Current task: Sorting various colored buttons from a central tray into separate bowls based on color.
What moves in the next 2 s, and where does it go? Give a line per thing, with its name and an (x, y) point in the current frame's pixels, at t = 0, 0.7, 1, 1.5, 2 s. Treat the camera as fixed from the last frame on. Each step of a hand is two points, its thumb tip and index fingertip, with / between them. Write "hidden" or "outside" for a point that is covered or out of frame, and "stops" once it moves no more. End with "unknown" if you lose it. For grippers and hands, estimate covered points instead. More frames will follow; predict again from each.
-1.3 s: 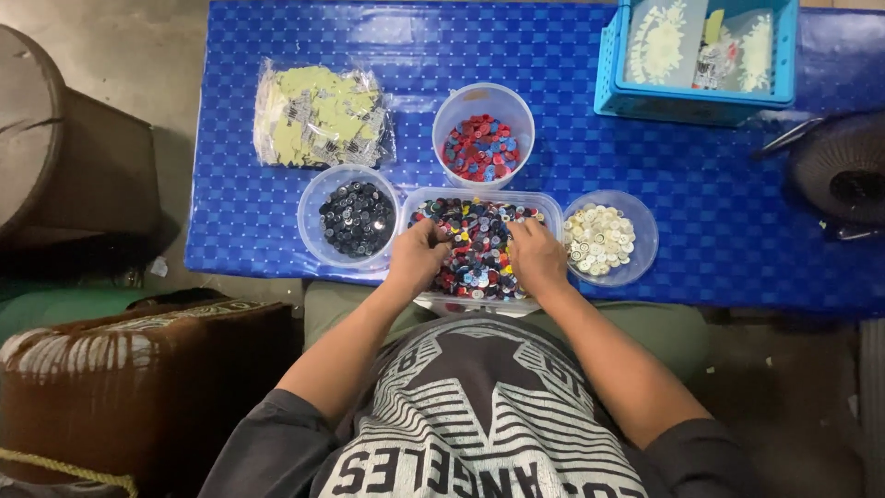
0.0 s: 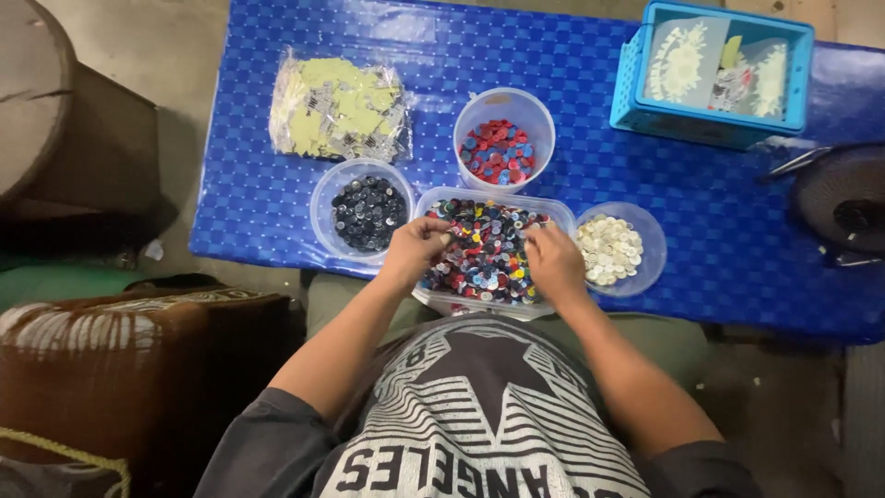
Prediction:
left hand: (448, 240)/(447, 229) (406, 230)/(401, 219) (477, 252)/(471, 249) (472, 232)/(466, 235) (478, 165)/(473, 146)
right hand: (525, 244)/(525, 233) (506, 248)/(506, 241) (516, 237)/(513, 230) (544, 241)/(541, 235) (547, 252)/(543, 247)

